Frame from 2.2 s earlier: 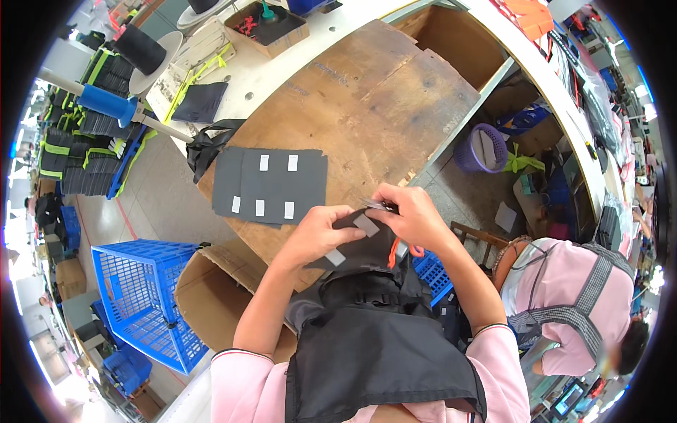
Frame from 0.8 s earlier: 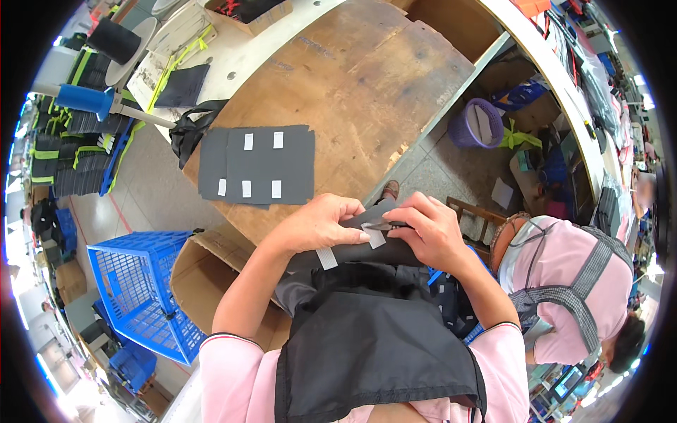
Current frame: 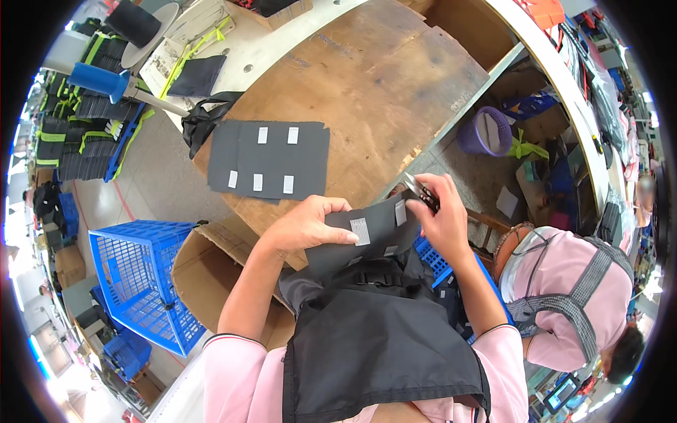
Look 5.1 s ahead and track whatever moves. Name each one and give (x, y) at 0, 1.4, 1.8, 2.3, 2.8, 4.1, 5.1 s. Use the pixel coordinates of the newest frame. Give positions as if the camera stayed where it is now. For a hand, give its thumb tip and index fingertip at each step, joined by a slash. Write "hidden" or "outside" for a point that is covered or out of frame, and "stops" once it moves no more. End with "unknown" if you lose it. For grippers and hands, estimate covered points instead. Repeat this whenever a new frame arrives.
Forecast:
thread snips with orange loop: (421, 191) (406, 213) (397, 222) (401, 182) (401, 216) (385, 210) (415, 212)
gray fabric panel with white patches: (365, 236) (350, 237) (349, 220) (363, 202) (356, 229) (358, 238) (362, 234)
left hand: (356, 240)/(353, 228) (361, 237)/(361, 216) (342, 239)/(342, 218) (348, 213)/(326, 146) (369, 218)/(369, 207) (365, 216)/(369, 206) (367, 207)/(362, 198)
right hand: (407, 207)/(416, 195) (401, 223)/(406, 201) (395, 195)/(373, 196) (382, 191)/(377, 174) (397, 224)/(406, 203) (395, 222)/(396, 203) (401, 219)/(412, 196)

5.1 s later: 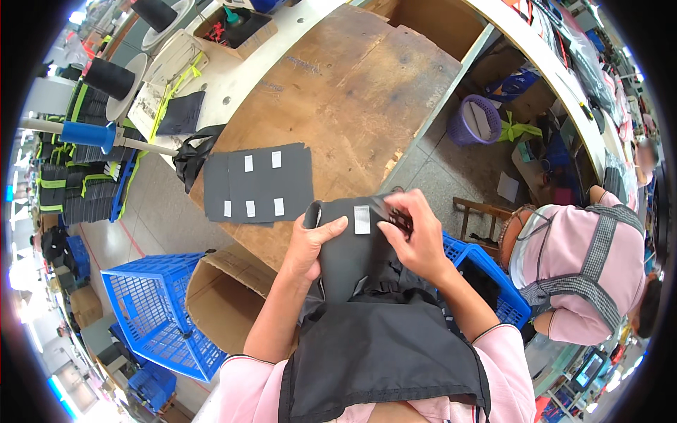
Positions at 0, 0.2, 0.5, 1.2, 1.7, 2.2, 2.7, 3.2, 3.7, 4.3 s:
thread snips with orange loop: (396, 217) (385, 222) (391, 219) (381, 177) (374, 202) (368, 213) (364, 227) (404, 252) (430, 326) (462, 319)
gray fabric panel with white patches: (348, 245) (348, 246) (345, 247) (320, 214) (275, 182) (252, 193) (260, 196) (233, 292) hidden hidden
small stack of gray fabric panels: (258, 184) (258, 184) (258, 184) (258, 184) (258, 184) (283, 189) (291, 197) (256, 274) hidden hidden
left hand: (347, 218)/(344, 210) (348, 222)/(339, 212) (340, 221)/(328, 210) (296, 183)/(298, 176) (246, 171)/(240, 168) (235, 199)/(208, 220) (240, 203)/(215, 203) (226, 306)/(209, 312) (245, 308)/(225, 304) (443, 295)/(448, 283)
right hand: (383, 225)/(390, 201) (387, 231)/(389, 213) (385, 227)/(391, 211) (378, 183)/(380, 172) (364, 212)/(367, 193) (358, 223)/(361, 210) (354, 233)/(354, 224) (393, 257)/(392, 251) (423, 322)/(418, 321) (459, 318)/(463, 313)

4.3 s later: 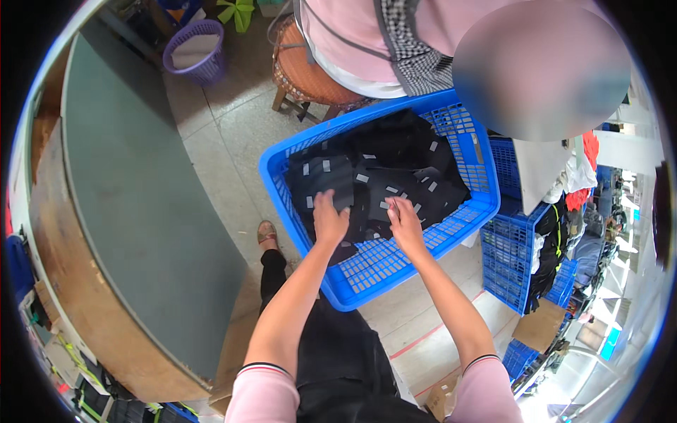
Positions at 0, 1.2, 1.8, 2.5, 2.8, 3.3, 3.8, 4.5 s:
thread snips with orange loop: (394, 208) (362, 214) (388, 219) (388, 220) hidden hidden hidden (65, 273)
large bundle of dark fabric panels: (354, 190) (348, 187) (376, 186) (382, 176) (401, 180) (437, 211) (460, 242) hidden
left hand: (345, 213)/(332, 196) (341, 193)/(314, 197) (371, 203)/(353, 195) (377, 209)/(370, 204) (396, 230)/(386, 215) (429, 275)/(423, 257) (436, 320)/(420, 303) (42, 308)/(38, 290)
right hand: (389, 212)/(388, 200) (360, 200)/(367, 192) (389, 199)/(380, 202) (386, 202)/(378, 200) (399, 221)/(388, 218) (430, 255)/(417, 247) (433, 284)/(421, 279) (36, 246)/(42, 235)

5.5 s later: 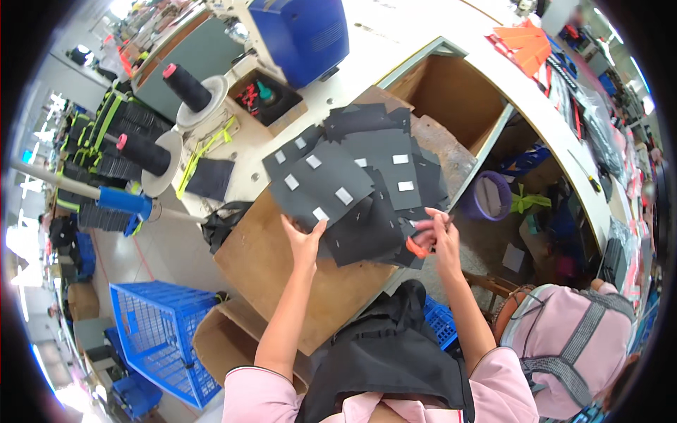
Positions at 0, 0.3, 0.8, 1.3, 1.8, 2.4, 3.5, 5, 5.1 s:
thread snips with orange loop: (441, 225) (367, 220) (371, 223) (360, 252) (348, 283) (359, 289) (346, 291) stops
gray fabric panel with white patches: (322, 185) (323, 184) (340, 224) (337, 280) (314, 307) (322, 311) (327, 308) (315, 309) (315, 309)
left hand: (324, 222)/(290, 211) (319, 233)/(300, 207) (332, 236)/(293, 201) (345, 273)/(338, 263) (307, 277)/(316, 283) (314, 282)/(322, 286) (323, 292)/(326, 287) stops
right hand: (435, 212)/(423, 209) (358, 225)/(350, 225) (360, 232)/(367, 223) (350, 257)/(347, 255) (351, 291)/(344, 276) (355, 291)/(347, 280) stops

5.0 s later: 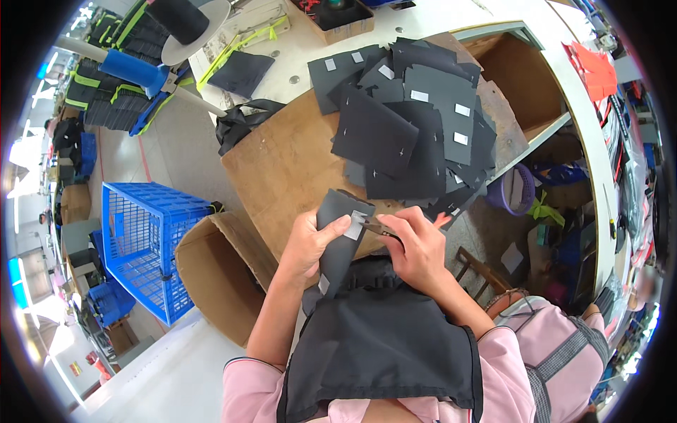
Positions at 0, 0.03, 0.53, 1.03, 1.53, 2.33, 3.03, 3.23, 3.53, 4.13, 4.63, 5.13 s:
thread snips with orange loop: (380, 228) (378, 226) (397, 211) (385, 217) (378, 230) (416, 169) (437, 195) (412, 214) (438, 186) (381, 224) (397, 210) (399, 210)
gray fabric panel with white patches: (337, 241) (338, 241) (336, 241) (342, 242) (345, 237) (295, 203) stops
gray fabric panel with white patches: (374, 131) (374, 131) (374, 131) (374, 131) (374, 131) (372, 135) (390, 187) (357, 228) (377, 192) (352, 247) (341, 242) (336, 248)
left hand: (348, 218)/(350, 216) (348, 218)/(350, 216) (340, 221)/(343, 214) (347, 222)/(351, 220) (347, 222)/(351, 222) (273, 188)/(244, 178) (350, 195)/(351, 185) (360, 206)/(362, 198) (353, 229)/(346, 184) (348, 217)/(353, 217) (353, 222)/(359, 218) (347, 237)/(348, 225)
right hand: (385, 235)/(387, 217) (383, 236)/(383, 218) (385, 220)/(393, 198) (380, 222)/(388, 208) (381, 239)/(382, 225) (404, 175)/(418, 164) (431, 178)/(428, 185) (399, 214)/(409, 176) (411, 188)/(419, 198) (389, 232)/(387, 213) (389, 219)/(393, 194) (389, 219)/(395, 201)

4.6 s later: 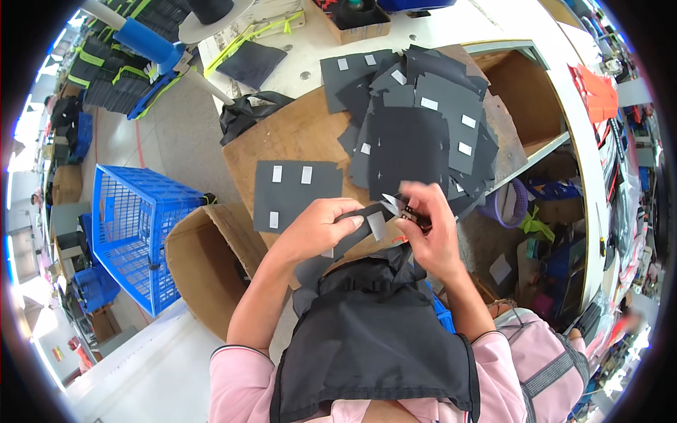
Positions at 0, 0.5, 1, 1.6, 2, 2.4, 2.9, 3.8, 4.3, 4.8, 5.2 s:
thread snips with orange loop: (405, 211) (406, 212) (377, 226) (398, 243) (408, 199) (421, 206) (382, 229) (375, 239) (381, 237) (419, 228) (398, 206)
gray fabric panel with white patches: (344, 241) (336, 245) (337, 242) (351, 195) (360, 203) (363, 253) (343, 262) (345, 274) (346, 269) (358, 259) (355, 254)
left hand: (360, 221)/(365, 218) (352, 236)/(353, 224) (352, 237)/(353, 225) (340, 217)/(341, 197) (278, 202)/(263, 181) (362, 251)/(364, 194) (366, 236)/(352, 211) (367, 273)/(365, 239) (364, 269)/(359, 241) (362, 237)/(360, 222) (364, 219)/(354, 210)
right hand: (396, 220)/(403, 196) (395, 221)/(403, 203) (382, 234)/(383, 218) (389, 227)/(379, 235) (385, 214)/(378, 189) (402, 224)/(390, 203) (374, 237)/(381, 215) (394, 242)/(386, 226) (391, 244)/(388, 228) (395, 237)/(404, 229) (389, 214)/(395, 194)

